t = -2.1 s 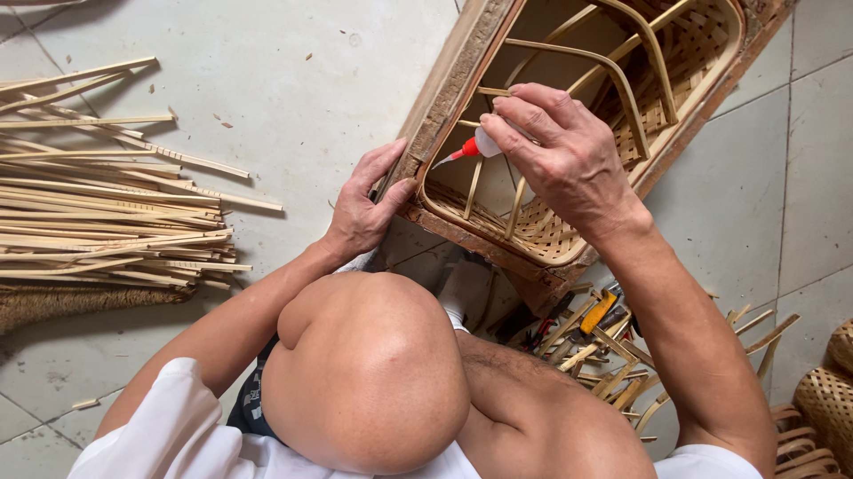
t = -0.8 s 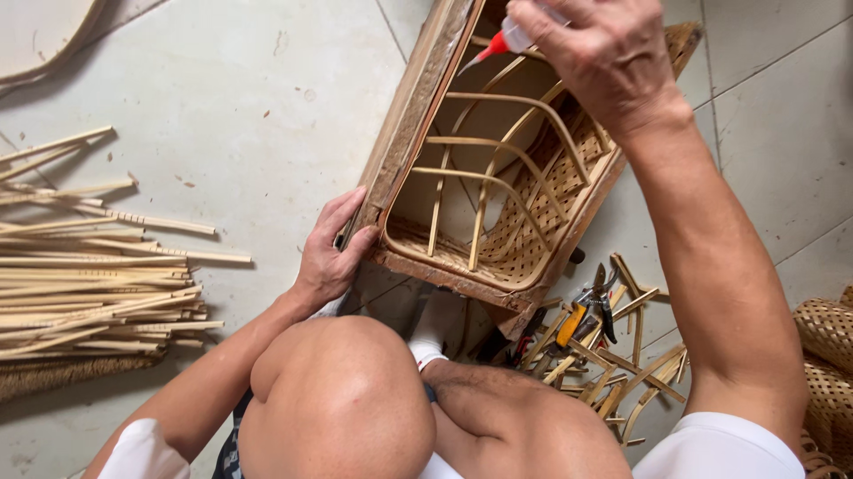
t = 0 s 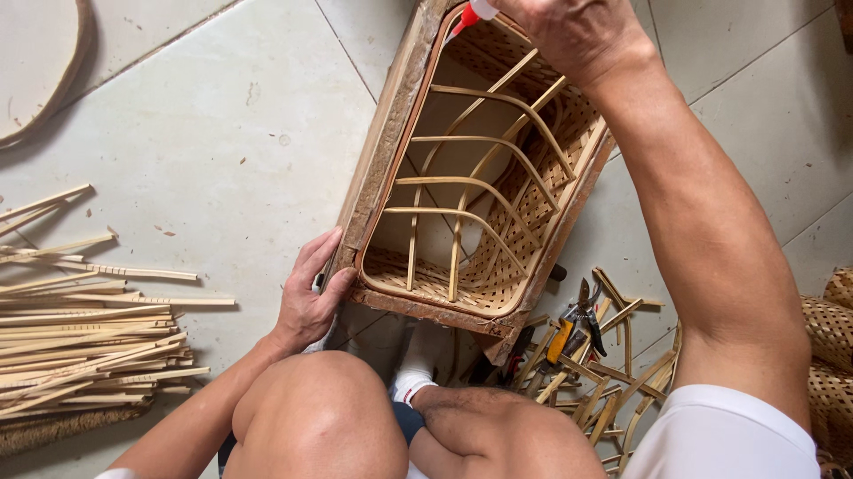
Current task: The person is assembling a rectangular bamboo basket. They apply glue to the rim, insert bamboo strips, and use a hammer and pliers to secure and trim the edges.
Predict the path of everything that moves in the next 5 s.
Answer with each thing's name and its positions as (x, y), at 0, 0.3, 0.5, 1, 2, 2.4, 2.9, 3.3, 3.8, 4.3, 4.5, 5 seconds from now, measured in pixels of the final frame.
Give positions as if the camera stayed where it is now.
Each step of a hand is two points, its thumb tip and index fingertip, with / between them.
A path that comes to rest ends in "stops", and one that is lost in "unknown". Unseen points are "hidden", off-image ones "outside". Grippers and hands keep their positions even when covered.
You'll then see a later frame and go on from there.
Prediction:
small glue bottle with red nozzle: (528, 19) outside (562, 52) (579, 66) (614, 213) (631, 207) stops
wooden mold frame with woven bamboo basket: (482, 166) (472, 171) (466, 168) (463, 167) (471, 175) (482, 161) (478, 173) (606, 131) (693, 131) (717, 136) (728, 148) (563, 126)
bent bamboo strip: hidden hidden hidden hidden hidden hidden hidden hidden (530, 181) (530, 181) (515, 201) (598, 333)
left hand: (350, 273)/(339, 232) (345, 274)/(336, 232) (344, 272)/(335, 231) (341, 271)/(333, 229) (334, 130)/(338, 135) outside outside outside (764, 81)/(765, 6) (738, 19)/(688, 46) (750, 36)/(687, 66) (438, 169)/(416, 164)

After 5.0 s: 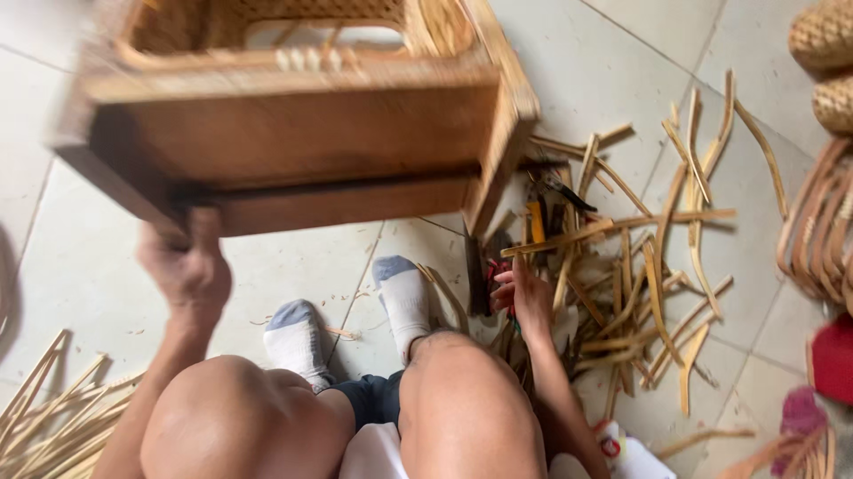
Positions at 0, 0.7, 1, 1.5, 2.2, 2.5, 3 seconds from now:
wooden mold frame with woven bamboo basket: (307, 93) (374, 124) (333, 146) (329, 154) (339, 130) (324, 140) (344, 162)
bent bamboo strip: (570, 237) (548, 235) stops
knife with long wooden handle: hidden hidden hidden hidden (599, 331) (503, 313) (532, 285)
left hand: (205, 210)/(204, 214) (310, 292)/(302, 272) (278, 304)/(260, 272) (330, 295)/(319, 240) (342, 286)/(339, 246) (380, 289)/(372, 219) (401, 267)/(418, 232)
right hand: (524, 253)/(502, 267) (479, 256)/(473, 250) (459, 281)/(454, 283) (547, 256)/(556, 251) (584, 338)/(584, 327) (496, 316)/(494, 272) (469, 286)/(484, 258)

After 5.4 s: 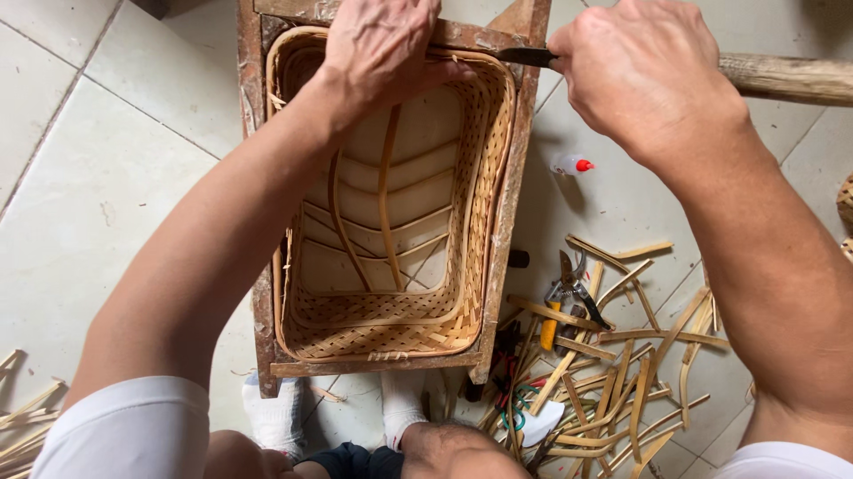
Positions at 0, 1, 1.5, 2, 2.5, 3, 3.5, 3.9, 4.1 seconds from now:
wooden mold frame with woven bamboo basket: (389, 197) (397, 201) (379, 219) (367, 215) (374, 216) (374, 219) (365, 217) (370, 219) (360, 206)
knife with long wooden handle: (666, 71) (621, 11) (451, 19) outside outside outside outside (314, 59) (262, 72)
left hand: (460, 74)/outside (463, 71)/outside (303, 175)/(190, 121) (302, 168)/(190, 117) (301, 171)/(254, 117) (292, 169)/(214, 113) (305, 228)/(259, 178) (309, 241)/(282, 196) (311, 236)/(290, 192)
right hand: (584, 57)/(563, 62) (591, 32)/(596, 22) (364, 45)/(380, 51) (305, 2)/outside outside outside (343, 46)/(345, 47) (286, 132)/(276, 126) (270, 122)/(277, 111)

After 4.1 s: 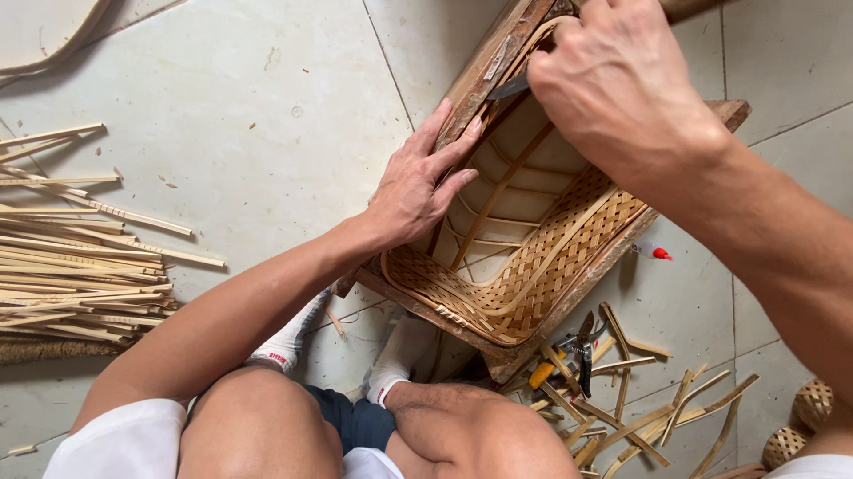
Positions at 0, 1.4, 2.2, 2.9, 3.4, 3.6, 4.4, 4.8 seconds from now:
wooden mold frame with woven bamboo basket: (522, 180) (528, 193) (538, 206) (536, 198) (531, 199) (540, 191) (550, 211) (543, 215)
knife with long wooden handle: (613, 40) hidden hidden (584, 121) (541, 232) (525, 273) (470, 416) (449, 406)
left hand: (471, 176)/(480, 131) (470, 192)/(438, 127) (430, 249)/(418, 190) (430, 237)/(440, 197) (441, 250)/(413, 173) (426, 241)/(407, 172) (418, 258)/(414, 201) (430, 269)/(415, 204)

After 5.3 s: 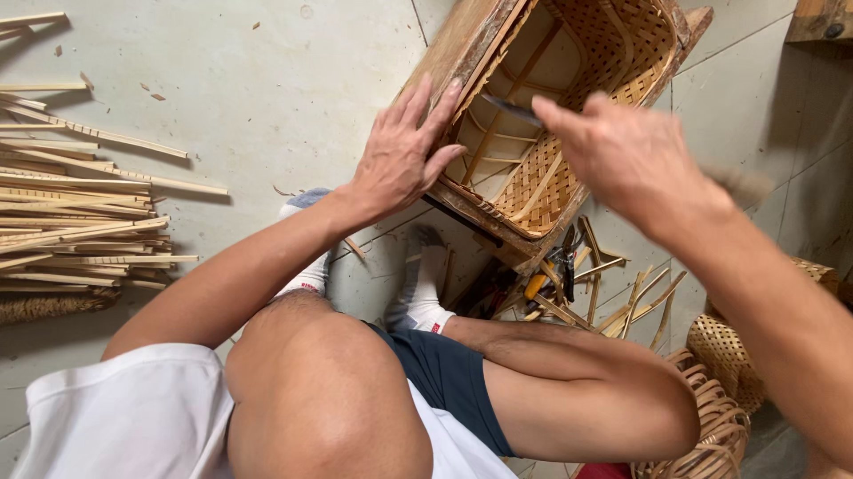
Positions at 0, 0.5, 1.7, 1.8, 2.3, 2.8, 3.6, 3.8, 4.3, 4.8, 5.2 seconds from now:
wooden mold frame with woven bamboo basket: (546, 96) (539, 96) (544, 92) (558, 89) (509, 115) (546, 140) (540, 133) (537, 139) (540, 139) (527, 103) (495, 102)
knife with long wooden handle: (620, 144) (588, 11) hidden hidden (579, 318) (565, 322) (589, 300) (567, 295) (557, 329) (531, 301) (530, 305)
left hand: (462, 149)/(452, 81) (457, 136)/(466, 86) (428, 130)/(410, 62) (428, 130)/(411, 63) (452, 71)/(443, 17) (476, 237)/(496, 200) (477, 235)/(505, 221) (476, 234)/(502, 221) (482, 242)/(505, 219) (499, 68)/outside outside
right hand: (573, 132)/(543, 108) (544, 34)/(543, 16) (684, 5)/outside (718, 48)/(706, 36) (568, 289)/(574, 267) (559, 279)/(553, 259) (575, 251)/(562, 262) (560, 258)/(548, 247) (560, 307)/(566, 296) (534, 270)/(557, 272) (564, 131)/(581, 145)

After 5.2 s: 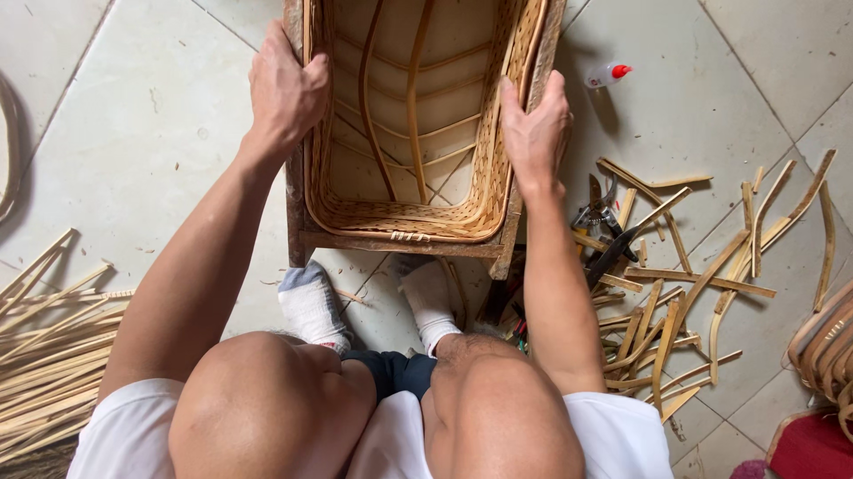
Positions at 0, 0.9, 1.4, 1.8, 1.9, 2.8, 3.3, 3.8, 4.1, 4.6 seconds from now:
wooden mold frame with woven bamboo basket: (420, 106) (425, 101) (421, 113) (421, 112) (421, 108) (421, 110) (431, 107) (410, 80) (418, 87) (414, 44)
left hand: (313, 57)/(294, 46) (341, 173)/(298, 128) (335, 193)/(320, 167) (394, 242)/(389, 194) (392, 240)/(391, 198) (390, 239)/(392, 208) (395, 240)/(382, 194) (300, 51)/(276, 22) (314, 85)/(291, 42) (331, 142)/(303, 22)
right hand: (509, 82)/(551, 76) (506, 166)/(540, 136) (535, 189)/(522, 212) (436, 239)/(440, 193) (417, 230)/(414, 193) (418, 236)/(435, 201) (444, 243)/(482, 208) (512, 232)/(532, 204) (538, 223)/(553, 195) (604, 94)/(642, 61)

